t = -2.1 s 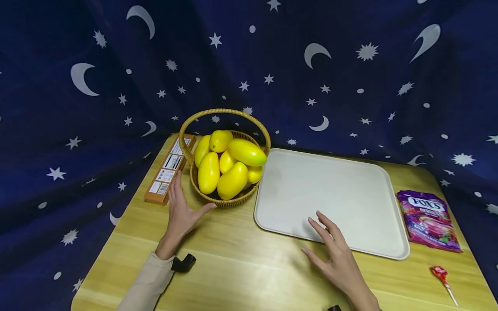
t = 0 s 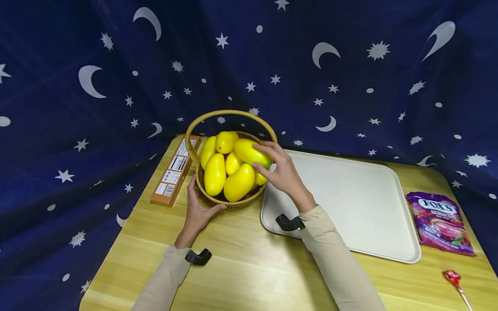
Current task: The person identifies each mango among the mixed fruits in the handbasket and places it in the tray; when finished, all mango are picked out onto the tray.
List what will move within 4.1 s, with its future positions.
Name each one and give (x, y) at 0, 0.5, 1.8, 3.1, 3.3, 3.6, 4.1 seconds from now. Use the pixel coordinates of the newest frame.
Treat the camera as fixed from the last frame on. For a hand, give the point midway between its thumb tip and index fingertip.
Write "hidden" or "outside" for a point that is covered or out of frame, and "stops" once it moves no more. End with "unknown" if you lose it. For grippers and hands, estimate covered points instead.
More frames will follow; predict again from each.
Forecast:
yellow mango with green tip: (253, 153) (257, 152) (292, 173) (294, 168) (294, 168) (292, 168) (288, 170)
right hand: (258, 155) (264, 156) (302, 182) (297, 171) stops

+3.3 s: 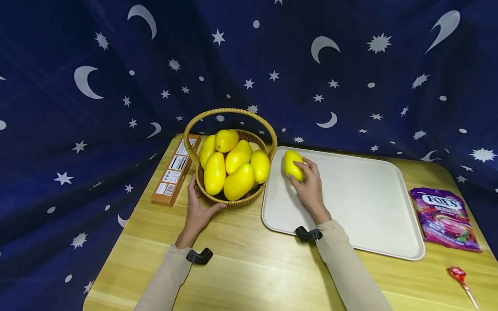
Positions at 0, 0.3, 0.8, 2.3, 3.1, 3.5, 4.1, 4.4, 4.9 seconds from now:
yellow mango: (239, 181) (239, 181) (239, 181) (239, 181) (241, 183) (245, 181) (273, 170) (296, 168) (312, 166)
right hand: (298, 170) (297, 170) (296, 172) (240, 187) (249, 183) (255, 183) (290, 173) (314, 171) (327, 170)

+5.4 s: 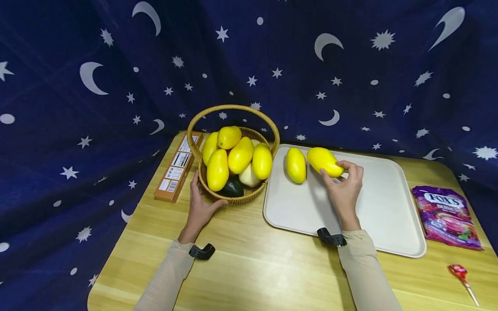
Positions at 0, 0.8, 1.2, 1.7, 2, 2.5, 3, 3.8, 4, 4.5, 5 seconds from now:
right hand: (337, 168) (330, 176) (327, 177) (323, 167) (324, 168) (312, 165) (274, 172) (262, 172) (260, 172) (255, 176) (256, 176)

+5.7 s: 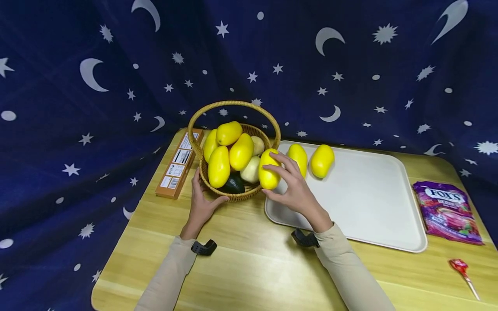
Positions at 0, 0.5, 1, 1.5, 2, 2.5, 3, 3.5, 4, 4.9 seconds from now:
yellow mango: (270, 168) (279, 180) (285, 196) (284, 196) (283, 195) (283, 195) (282, 194) (276, 195) stops
right hand: (269, 180) (280, 192) (285, 208) (284, 205) (282, 205) (282, 204) (280, 205) (273, 198) (255, 176) (237, 161)

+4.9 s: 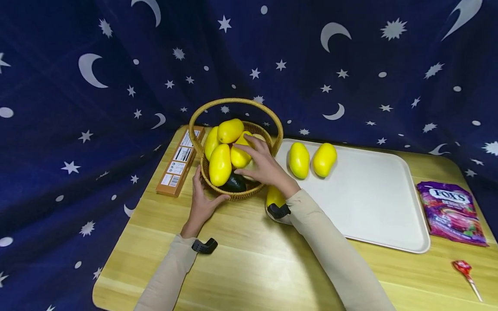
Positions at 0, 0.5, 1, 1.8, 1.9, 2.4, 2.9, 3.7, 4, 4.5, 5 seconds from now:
yellow mango: (242, 150) (241, 151) (244, 150) (267, 162) (271, 163) (290, 167) (320, 168) (356, 169) (355, 169) (355, 168) (346, 166)
right hand: (239, 159) (238, 157) (241, 158) (265, 173) (267, 175) (288, 179) (318, 179) (356, 175) stops

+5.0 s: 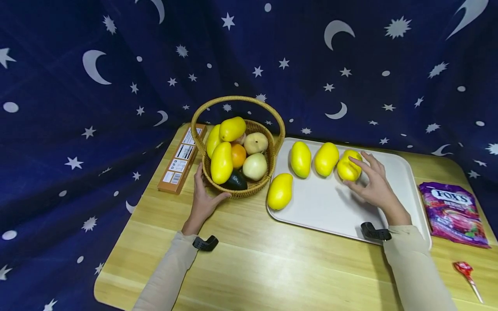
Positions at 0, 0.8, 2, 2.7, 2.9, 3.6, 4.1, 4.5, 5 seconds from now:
yellow mango: (222, 162) (222, 162) (222, 163) (239, 168) (245, 170) (280, 183) (300, 191) (309, 198) (310, 200)
right hand: (356, 172) (275, 183) (220, 169) (237, 176) (244, 178) (281, 194) (302, 200) (311, 206) (311, 205)

